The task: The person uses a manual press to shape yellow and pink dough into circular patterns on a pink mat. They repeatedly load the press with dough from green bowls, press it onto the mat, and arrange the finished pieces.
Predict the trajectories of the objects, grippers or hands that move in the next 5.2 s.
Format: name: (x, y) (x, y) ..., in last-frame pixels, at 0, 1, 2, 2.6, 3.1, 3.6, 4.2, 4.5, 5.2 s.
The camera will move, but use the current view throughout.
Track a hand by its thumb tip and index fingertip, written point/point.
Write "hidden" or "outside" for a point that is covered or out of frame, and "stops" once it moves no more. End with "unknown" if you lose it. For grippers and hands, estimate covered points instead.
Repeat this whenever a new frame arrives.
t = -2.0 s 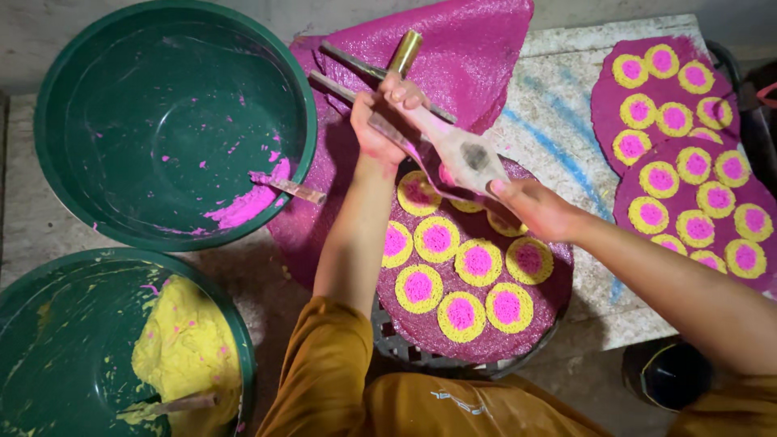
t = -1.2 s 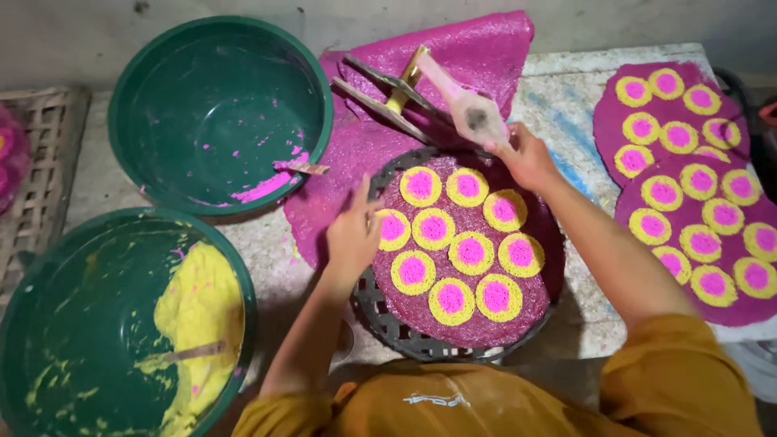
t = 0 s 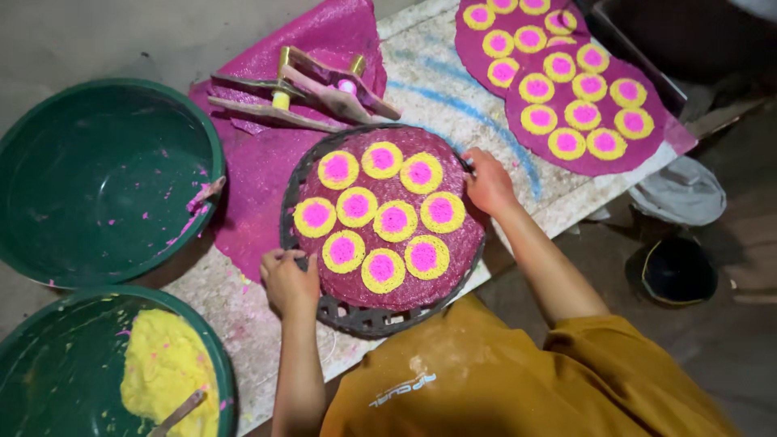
wooden hand press with yellow dough: (280, 101) (280, 101) (280, 101) (280, 101) (280, 101) (280, 101) (280, 101) (304, 90) (339, 72)
round black plastic basket tray: (382, 231) (385, 227) (411, 214) (471, 132) (471, 132) (471, 132) (418, 212) (400, 231) (392, 188)
round dark pink mat with dough circles: (385, 220) (392, 220) (435, 211) (553, 76) outside (485, 30) stops
left hand: (315, 256)/(302, 255) (309, 248)/(297, 240) (326, 247)/(317, 247) (348, 152)/(343, 153) (444, 36)/(440, 34) (382, 128)/(365, 125) (372, 276)/(340, 280) (361, 278)/(353, 282) (361, 301)/(342, 304)
right hand: (468, 174)/(466, 157) (434, 148)/(433, 140) (433, 138)/(432, 131) (482, 51)/(480, 49) outside (467, 26)/(464, 11) (326, 106)/(303, 77) (317, 96)/(325, 77) (379, 93)/(365, 51)

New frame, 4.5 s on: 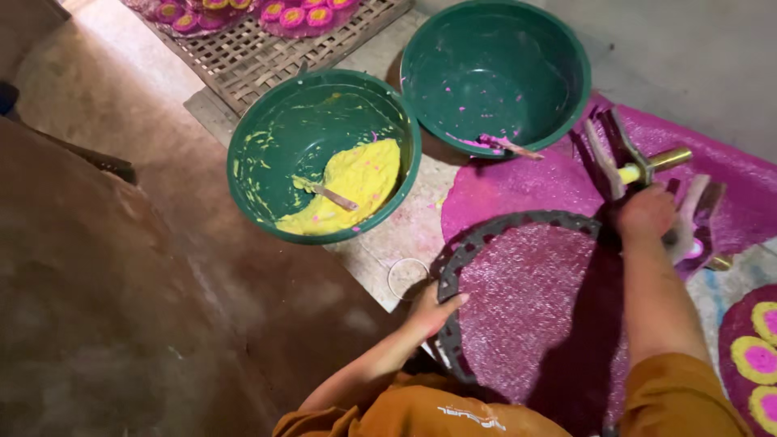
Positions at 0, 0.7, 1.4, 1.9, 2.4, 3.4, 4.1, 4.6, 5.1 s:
wooden hand press with yellow dough: (626, 174) (674, 199) (775, 324) (590, 327) (576, 314) (629, 301) outside outside (724, 352)
round black plastic basket tray: (546, 323) (600, 300) (600, 300) (600, 300) (600, 300) (600, 300) (600, 300) (634, 306) (621, 315)
thin white ring mold: (409, 279) (423, 276) (539, 307) (550, 315) (550, 315) (550, 315) (573, 291) (573, 278) (567, 302)
left hand: (467, 297)/(458, 291) (448, 304)/(439, 287) (519, 325)/(524, 322) (500, 219)/(545, 227) (493, 224)/(511, 236) (530, 222)/(563, 227) (563, 324)/(565, 253) (540, 294)/(557, 277) (552, 314)/(564, 295)
right hand: (631, 188)/(657, 187) (680, 248)/(723, 216) outside/(747, 338) (661, 348)/(621, 383) (632, 327)/(640, 391) (697, 327)/(700, 360) outside/(761, 385) outside/(763, 398) outside/(711, 390)

